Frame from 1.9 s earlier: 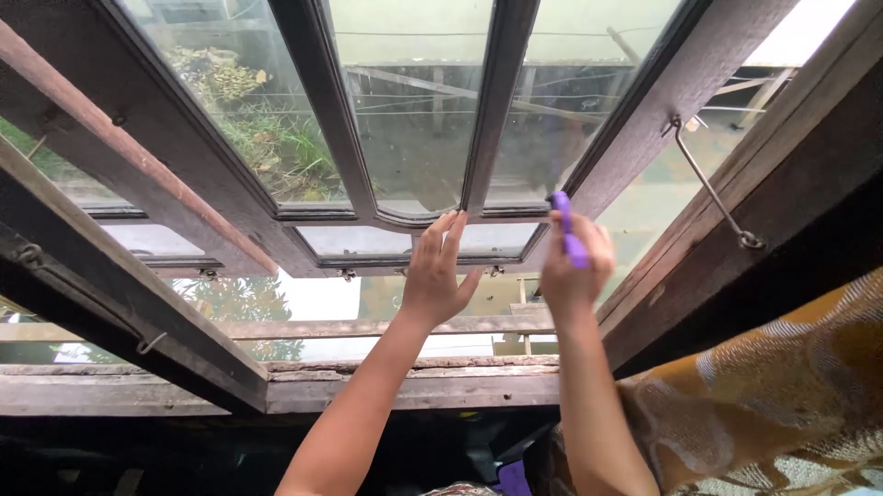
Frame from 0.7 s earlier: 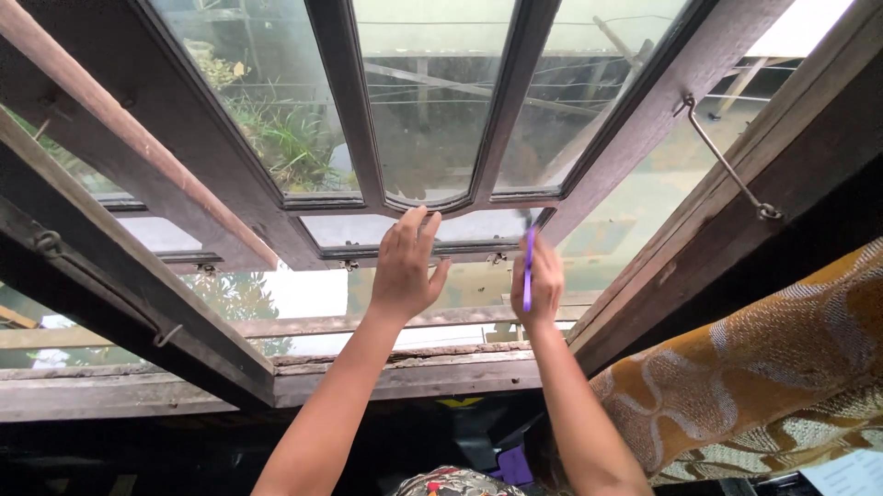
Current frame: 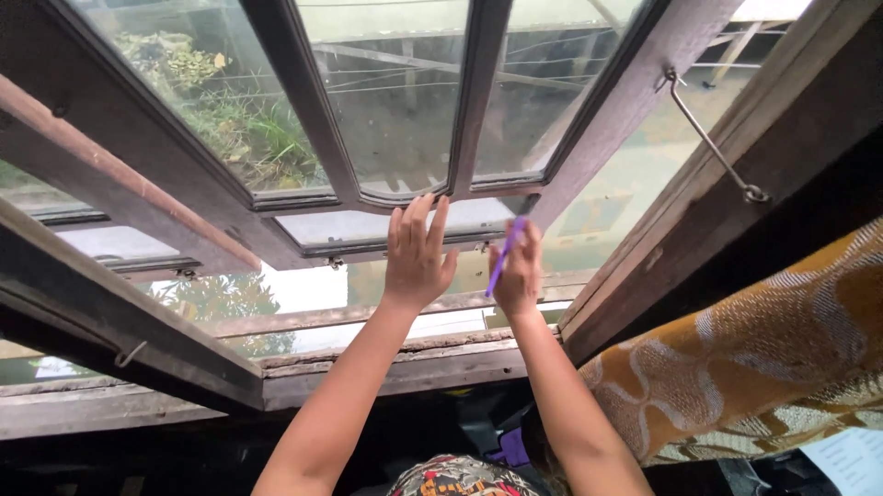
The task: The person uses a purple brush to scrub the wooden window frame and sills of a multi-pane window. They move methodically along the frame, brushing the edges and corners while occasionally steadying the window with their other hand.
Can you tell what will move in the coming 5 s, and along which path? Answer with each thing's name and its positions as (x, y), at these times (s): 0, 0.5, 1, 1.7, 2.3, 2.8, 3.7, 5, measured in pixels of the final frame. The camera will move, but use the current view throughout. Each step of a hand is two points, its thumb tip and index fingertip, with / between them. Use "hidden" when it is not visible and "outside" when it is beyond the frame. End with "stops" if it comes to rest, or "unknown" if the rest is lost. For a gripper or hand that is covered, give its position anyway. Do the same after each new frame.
purple hand brush with black bristles: (508, 249) (496, 256) (438, 264) (478, 246) (430, 258) (438, 263) (462, 265) (470, 256)
left hand: (453, 249)/(448, 202) (434, 246)/(430, 204) (403, 225)/(404, 201) (392, 230)/(400, 207) (392, 233)/(398, 205) (396, 236)/(401, 204) (409, 241)/(419, 199) (418, 247)/(419, 203)
right hand: (493, 244)/(507, 222) (486, 258)/(493, 233) (432, 275)/(433, 251) (469, 244)/(474, 229) (424, 257)/(424, 246) (434, 269)/(429, 261) (456, 265)/(451, 257) (456, 243)/(465, 245)

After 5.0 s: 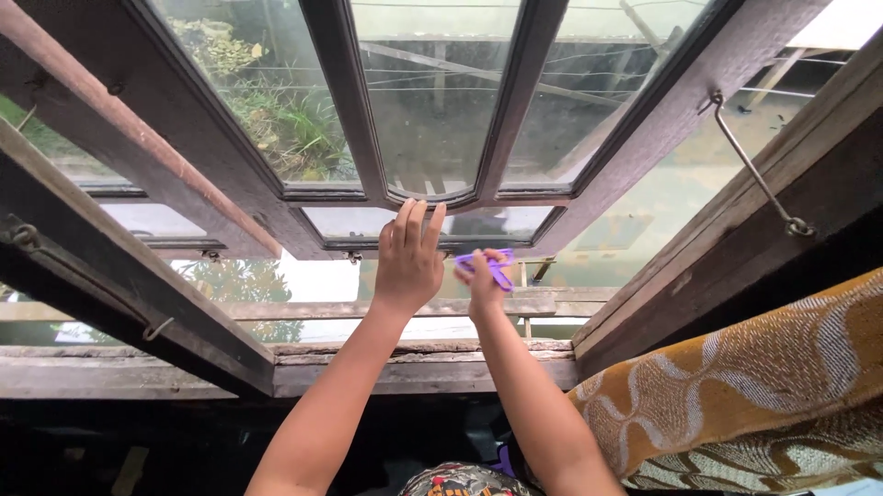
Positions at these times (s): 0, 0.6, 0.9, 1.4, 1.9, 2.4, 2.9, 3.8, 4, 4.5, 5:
purple hand brush with black bristles: (487, 265) (518, 268) (482, 260) (529, 237) (456, 280) (426, 283) (453, 275) (512, 277) (443, 272) (413, 270) (408, 275)
left hand: (437, 251)/(443, 207) (433, 258)/(438, 211) (408, 245)/(399, 199) (384, 234)/(359, 185) (370, 245)/(353, 198) (368, 246)/(353, 198) (370, 246)/(356, 200) (372, 247)/(355, 200) (369, 249)/(355, 201) (323, 231)/(309, 193) (306, 241)/(274, 197)
right hand: (474, 250)/(484, 252) (493, 250)/(507, 253) (469, 244)/(480, 246) (527, 216)/(536, 226) (443, 280)/(443, 273) (418, 292)/(415, 283) (442, 282)/(438, 274) (504, 276)/(504, 269) (426, 267)/(432, 260) (416, 271)/(415, 263) (397, 274)/(404, 267)

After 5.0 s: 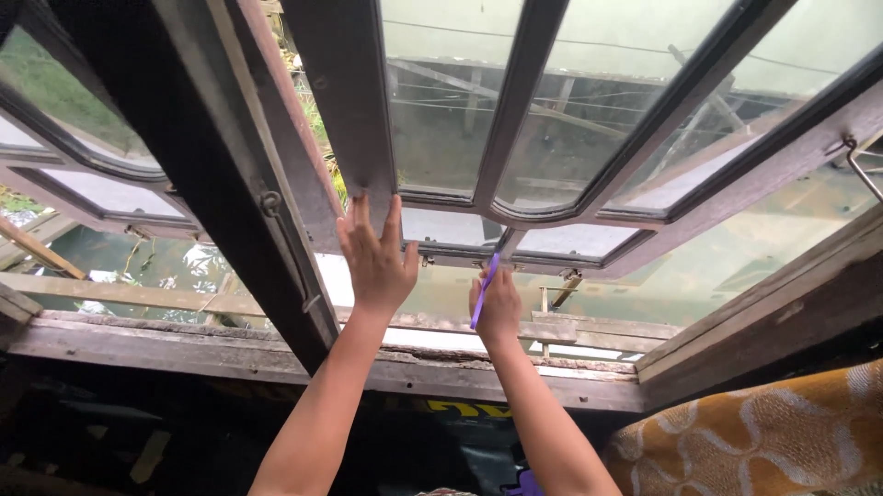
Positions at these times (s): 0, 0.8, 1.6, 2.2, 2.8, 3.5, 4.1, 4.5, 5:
purple hand brush with black bristles: (487, 284) (479, 284) (486, 278) (420, 254) (426, 247) (416, 261) (477, 275) (445, 276) (446, 271)
left hand: (412, 241)/(398, 197) (413, 243)/(409, 196) (405, 242)/(411, 197) (373, 238)/(391, 197) (372, 225)/(351, 190) (378, 232)/(355, 191) (386, 233)/(360, 193) (393, 236)/(353, 194) (395, 238)/(357, 195)
right hand: (476, 282)/(484, 276) (474, 284)/(478, 275) (500, 271)/(489, 267) (409, 262)/(409, 260) (417, 239)/(416, 243) (419, 272)/(415, 267) (470, 284)/(465, 278) (432, 281)/(438, 265) (443, 277)/(442, 265)

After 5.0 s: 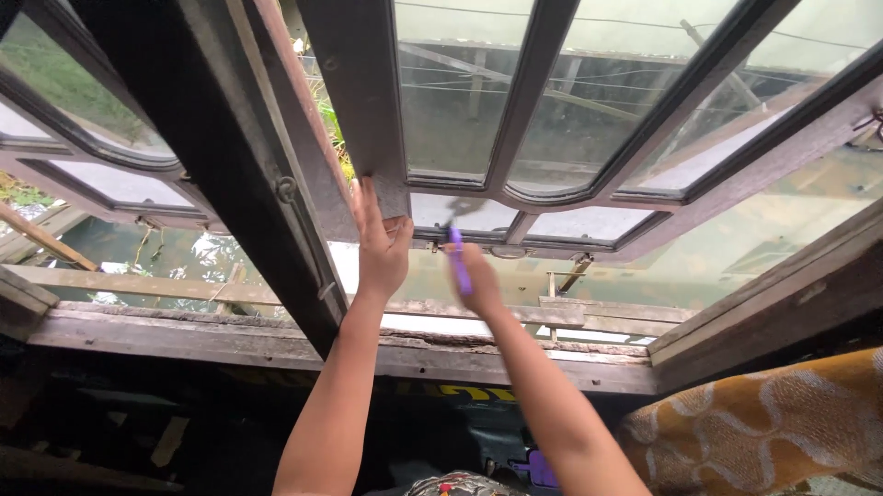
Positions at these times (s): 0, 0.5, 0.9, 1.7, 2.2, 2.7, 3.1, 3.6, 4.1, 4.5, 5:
purple hand brush with black bristles: (457, 255) (399, 281) (544, 281) (515, 234) (556, 228) (553, 219) (561, 224) (575, 229) (570, 229) (569, 219) (554, 203)
left hand: (406, 221)/(367, 178) (391, 223)/(362, 177) (400, 220)/(368, 179) (405, 219)/(372, 173) (410, 220)/(376, 177) (488, 225)/(485, 180) (484, 234)/(485, 187) (479, 236)/(481, 188) (484, 236)/(485, 186) stops
right hand: (453, 260)/(452, 249) (395, 264)/(390, 261) (541, 283)/(537, 274) (514, 219)/(507, 221) (552, 209)/(543, 208) (546, 224)/(538, 222) (553, 233)/(543, 216) (575, 231)/(585, 220) (559, 226)/(571, 202) (567, 211)/(551, 189) (571, 209)/(550, 200)

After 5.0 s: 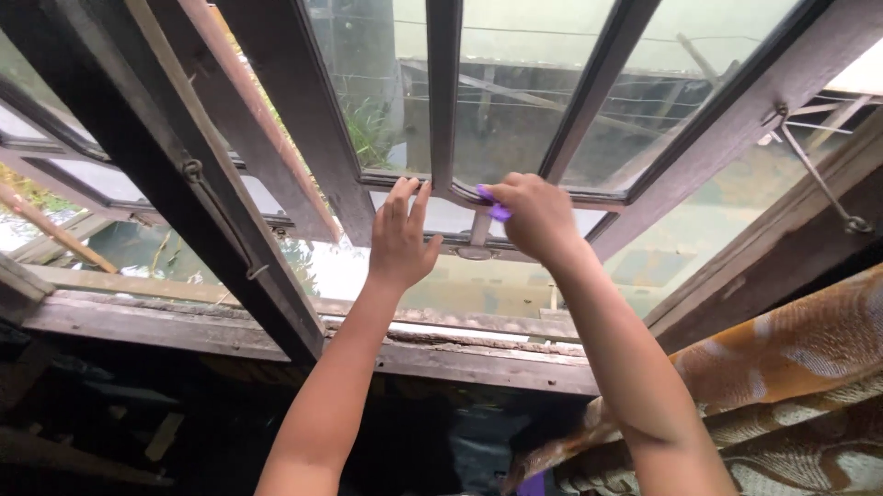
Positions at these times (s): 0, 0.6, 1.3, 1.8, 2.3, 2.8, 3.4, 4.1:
purple hand brush with black bristles: (493, 203) outside (630, 169) (721, 68) (590, 234) (679, 115) outside outside
left hand: (438, 236)/(430, 185) (470, 181)/(435, 132) (525, 62)/outside (522, 57)/outside (511, 92)/(522, 25) (511, 96)/(520, 24) (508, 119)/(519, 49) (531, 19)/outside
right hand: (508, 208)/(489, 199) (808, 0)/(799, 15) (617, 167)/(608, 162) (720, 2)/(703, 8) (577, 229)/(572, 229) (673, 86)/(652, 93) outside outside

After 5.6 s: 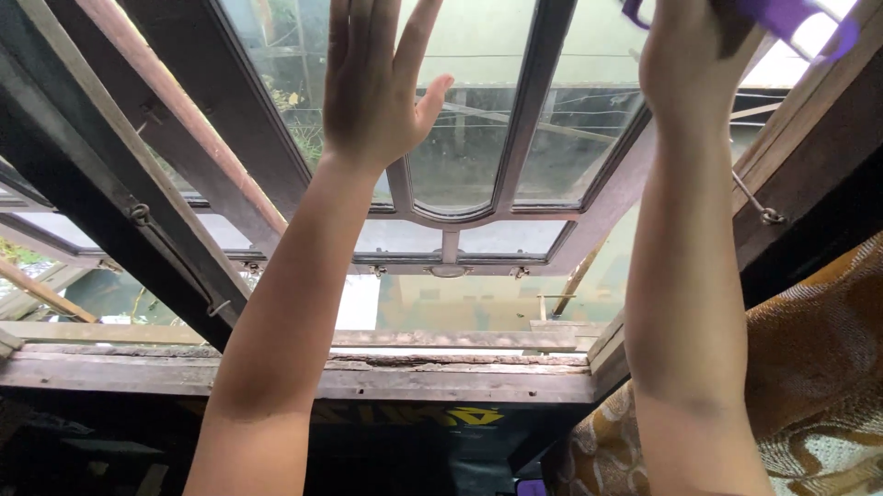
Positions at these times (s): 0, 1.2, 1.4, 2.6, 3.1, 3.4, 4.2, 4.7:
purple hand brush with black bristles: hidden (574, 181) (581, 216) (574, 249) (556, 268) (560, 266) (584, 258) (553, 237)
left hand: (452, 71)/outside (497, 99)/(500, 9) (544, 122)/(562, 32) (541, 120)/(557, 37) (490, 185)/(526, 153) (478, 213)/(512, 185) (499, 261)/(504, 222) (496, 268)/(504, 227)

